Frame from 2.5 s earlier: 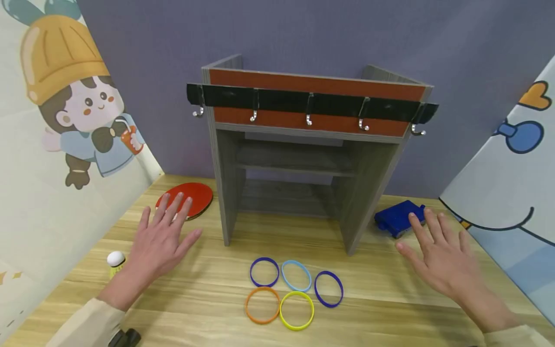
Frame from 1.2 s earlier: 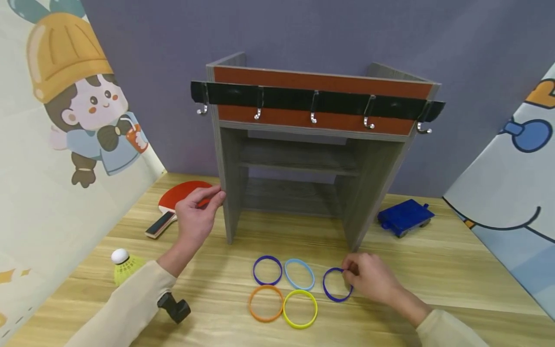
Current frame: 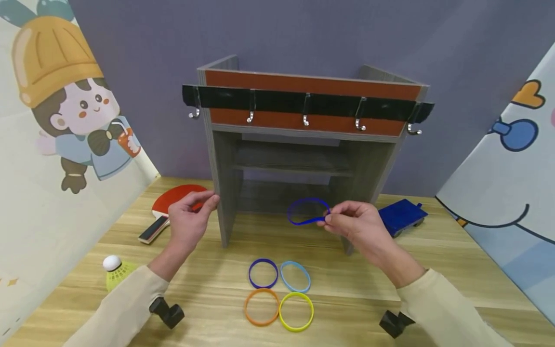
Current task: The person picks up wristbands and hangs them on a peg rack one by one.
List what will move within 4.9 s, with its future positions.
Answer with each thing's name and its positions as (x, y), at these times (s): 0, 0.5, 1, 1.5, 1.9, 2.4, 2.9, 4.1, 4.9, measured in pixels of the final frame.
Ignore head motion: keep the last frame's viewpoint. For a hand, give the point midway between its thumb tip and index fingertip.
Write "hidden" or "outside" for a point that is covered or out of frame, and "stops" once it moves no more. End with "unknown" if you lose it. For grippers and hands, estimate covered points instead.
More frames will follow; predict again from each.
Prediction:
dark blue wristband: (310, 211) (287, 181) (250, 155) (201, 128) (200, 125) (206, 127) (205, 134) (186, 130) (186, 130)
right hand: (332, 219) (311, 191) (275, 164) (232, 144) (228, 140) (229, 143) (226, 151) (283, 249) (305, 276)

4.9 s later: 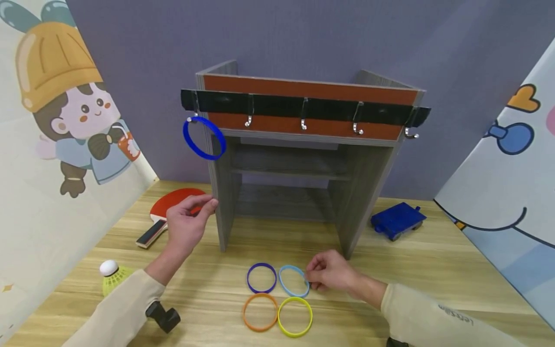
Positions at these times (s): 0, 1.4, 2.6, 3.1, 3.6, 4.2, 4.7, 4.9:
light blue wristband: (294, 281) (296, 280) (307, 271) (312, 256) (310, 233) (308, 204) (287, 176) (278, 165)
right hand: (308, 279) (308, 278) (326, 275) (331, 265) (330, 243) (327, 217) (308, 192) (298, 180)

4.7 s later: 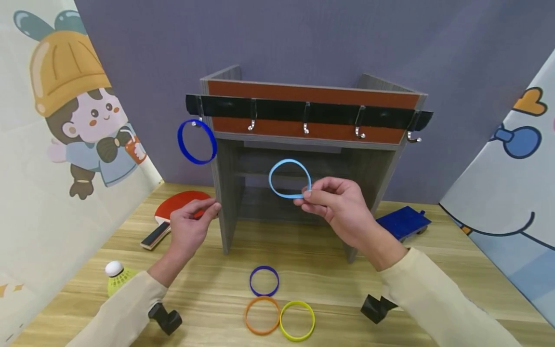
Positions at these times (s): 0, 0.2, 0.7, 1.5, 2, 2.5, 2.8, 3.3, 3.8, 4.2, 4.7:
light blue wristband: (290, 178) (279, 167) (270, 142) (258, 138) (257, 144) (258, 148) (250, 147) stops
right hand: (310, 195) (300, 183) (290, 159) (279, 153) (277, 158) (276, 165) (287, 188) (314, 261) (318, 305) (318, 311) (315, 311)

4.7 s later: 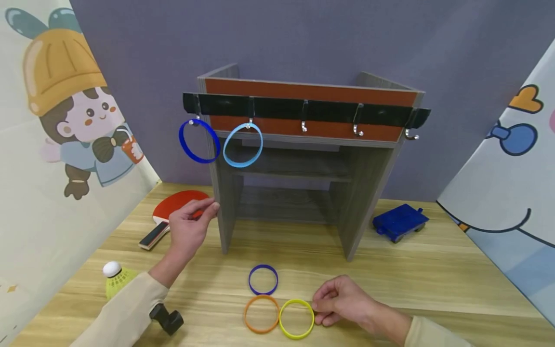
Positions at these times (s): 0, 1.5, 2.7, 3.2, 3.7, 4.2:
yellow wristband: (297, 319) (298, 318) (310, 295) (315, 267) (316, 244) (317, 219)
right hand: (314, 310) (314, 314) (329, 297) (334, 275) (334, 253) (335, 229)

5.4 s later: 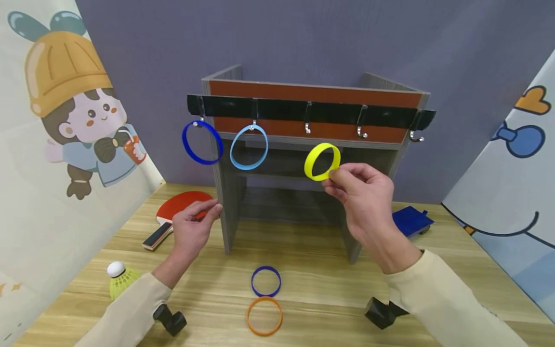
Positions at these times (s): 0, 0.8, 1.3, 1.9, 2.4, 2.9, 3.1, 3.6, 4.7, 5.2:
yellow wristband: (323, 162) (307, 145) (308, 145) (308, 151) stops
right hand: (336, 169) (328, 153) (330, 154) (327, 160) (327, 169) (324, 199) (320, 209) (303, 236) (280, 281) (278, 282)

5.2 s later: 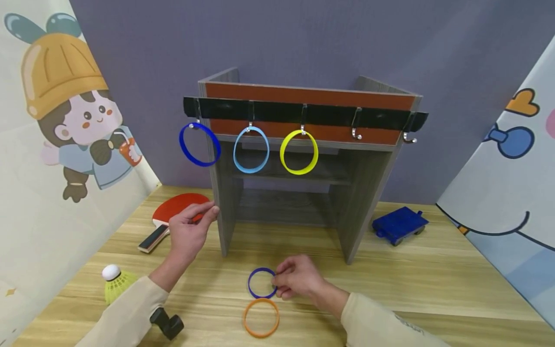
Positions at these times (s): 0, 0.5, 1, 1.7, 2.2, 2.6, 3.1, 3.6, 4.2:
dark blue wristband: (263, 283) (263, 281) (269, 275) (287, 257) (303, 233) (317, 215) (343, 190) (359, 162) (360, 151)
right hand: (275, 282) (277, 283) (285, 278) (305, 264) (323, 243) (337, 226) (361, 205) (378, 177) (376, 166)

